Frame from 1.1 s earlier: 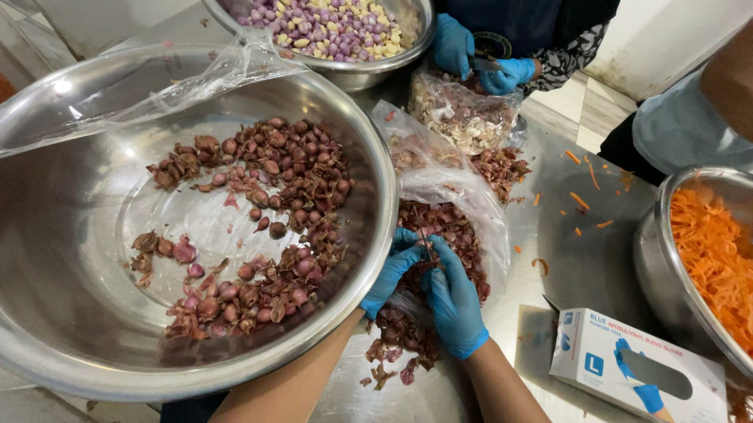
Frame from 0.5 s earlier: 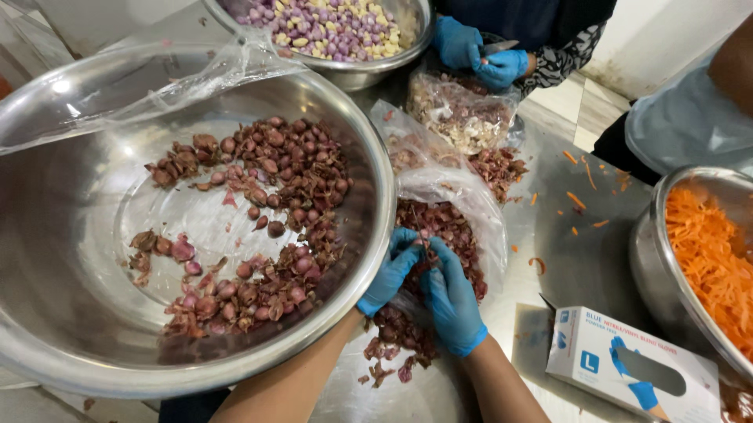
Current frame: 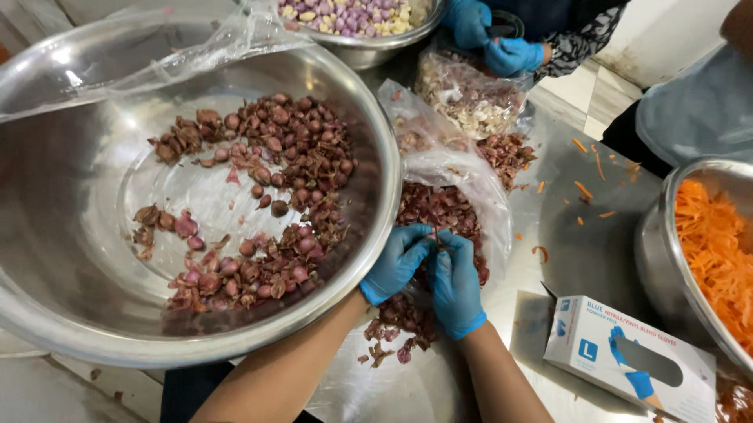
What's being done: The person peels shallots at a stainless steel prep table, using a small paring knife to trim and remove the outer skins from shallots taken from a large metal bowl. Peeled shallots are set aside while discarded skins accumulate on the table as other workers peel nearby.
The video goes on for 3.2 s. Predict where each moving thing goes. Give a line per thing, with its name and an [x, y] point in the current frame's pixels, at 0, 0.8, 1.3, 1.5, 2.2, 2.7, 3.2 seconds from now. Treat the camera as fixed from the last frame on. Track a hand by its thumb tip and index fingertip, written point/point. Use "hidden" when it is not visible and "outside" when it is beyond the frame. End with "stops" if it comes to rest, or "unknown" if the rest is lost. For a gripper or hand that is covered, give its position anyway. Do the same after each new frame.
small steel paring knife: [438, 247] [444, 240] [448, 242] [448, 240] [423, 235] [437, 242] [429, 238]
small purple shallot: [432, 237] [429, 243] [433, 237] [431, 235] [417, 232] [424, 231] [424, 230]
left hand: [432, 242]/[439, 240] [431, 251]/[422, 236] [433, 241]/[438, 230] [430, 244]/[436, 231] [416, 238]/[420, 230] [424, 235]/[430, 227] [420, 237]/[428, 222]
right hand: [440, 255]/[440, 237] [451, 244]/[438, 243] [459, 244]/[442, 242] [458, 242]/[437, 239] [430, 256]/[434, 223] [443, 248]/[443, 221] [436, 255]/[437, 221]

